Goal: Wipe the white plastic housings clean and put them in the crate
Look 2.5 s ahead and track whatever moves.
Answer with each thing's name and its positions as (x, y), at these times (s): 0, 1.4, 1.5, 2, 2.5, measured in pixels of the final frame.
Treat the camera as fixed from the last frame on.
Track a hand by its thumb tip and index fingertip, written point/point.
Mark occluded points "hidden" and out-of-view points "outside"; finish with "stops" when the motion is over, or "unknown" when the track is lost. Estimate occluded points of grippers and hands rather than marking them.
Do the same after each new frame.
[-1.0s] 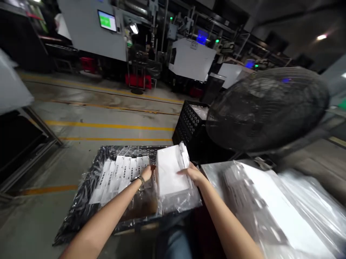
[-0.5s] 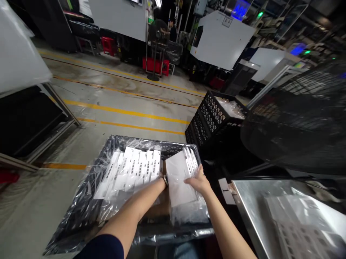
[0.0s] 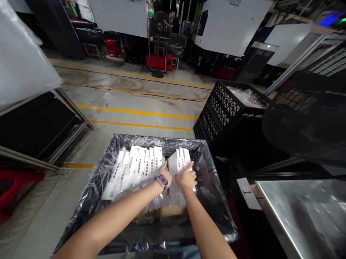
stack of bagged white housings: (180, 171) (172, 169) (171, 170) (163, 172) (167, 170)
left hand: (181, 178)/(182, 172) (143, 197)/(157, 174) (141, 191)/(157, 172) (148, 206)/(153, 169) (151, 194)/(160, 172)
right hand: (178, 174)/(194, 162) (172, 175)/(176, 171) (171, 176)/(175, 170) unknown

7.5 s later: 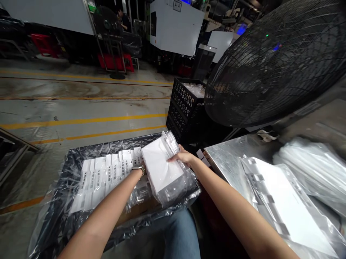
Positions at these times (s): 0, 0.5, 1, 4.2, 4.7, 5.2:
stack of bagged white housings: (164, 166) (161, 154) (160, 160) hidden hidden hidden
right hand: (171, 150)/(173, 147) (161, 161)/(172, 140) (161, 178)/(165, 156) unknown

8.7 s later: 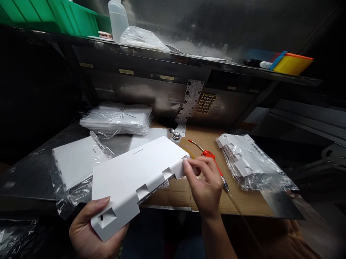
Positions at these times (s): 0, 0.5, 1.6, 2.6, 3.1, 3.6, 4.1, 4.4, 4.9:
white plastic housing: (138, 180) (139, 181) (146, 176) (144, 169) (155, 184) (158, 184) (162, 185) (171, 182) (176, 180)
small white wipe: (185, 161) (177, 171) (148, 190) (164, 221) (211, 178) (209, 176) (228, 173) (226, 173) (224, 173)
left hand: (108, 199)/(108, 175) (109, 197)/(108, 175) (119, 185)/(124, 171) (77, 191)/(116, 163) (88, 195)/(127, 174) (90, 195)/(124, 173) (145, 181)/(142, 177) (152, 192)/(158, 187) (152, 191)/(159, 189)
right hand: (185, 166)/(183, 163) (180, 173)/(178, 169) (154, 194)/(150, 193) (169, 214)/(167, 215) (215, 172)/(207, 172) (212, 173)/(205, 173) (229, 179)/(228, 173) (235, 170)/(221, 171) (231, 168)/(219, 171)

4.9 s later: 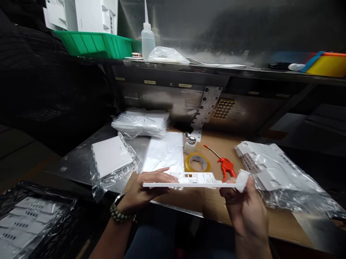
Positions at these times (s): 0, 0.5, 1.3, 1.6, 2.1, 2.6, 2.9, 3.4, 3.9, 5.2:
white plastic housing: (192, 181) (178, 170) (179, 173) (183, 174) (214, 172) (187, 167) (187, 169) (184, 170) (173, 172) (171, 193)
small white wipe: (242, 180) (206, 177) (186, 182) (260, 168) (275, 181) (266, 191) (172, 205) (168, 206) (222, 193) (218, 164)
left hand: (170, 187)/(176, 186) (168, 193)/(182, 184) (170, 195)/(185, 188) (169, 185)/(177, 182) (140, 178)/(159, 151) (167, 157)/(181, 154) (177, 165)/(185, 154) (174, 166)/(180, 152) (151, 165)/(161, 173) (143, 196)/(148, 182)
right hand: (251, 175)/(237, 178) (212, 181)/(212, 177) (197, 184)/(193, 181) (264, 160)/(256, 159) (287, 170)/(269, 169) (266, 183)/(265, 181) (176, 204)/(170, 199) (173, 209)/(166, 204) (234, 196)/(231, 190) (229, 168)/(227, 163)

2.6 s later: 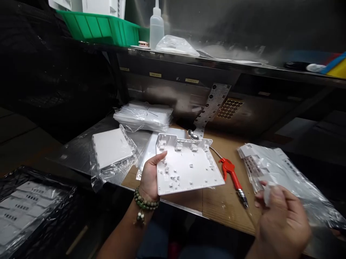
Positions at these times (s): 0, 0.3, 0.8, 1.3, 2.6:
white plastic housing: (188, 165) (189, 167) (185, 167) (174, 169) (170, 190)
small white wipe: (268, 195) (170, 201) (166, 202) (221, 193) (219, 164)
left hand: (168, 154)/(183, 151) (179, 163)/(187, 151) (176, 163)/(182, 150) (152, 160)/(162, 169) (142, 191)/(147, 177)
right hand: (271, 188)/(269, 186) (176, 202)/(170, 197) (172, 207)/(165, 201) (235, 198)/(233, 192) (232, 169)/(230, 164)

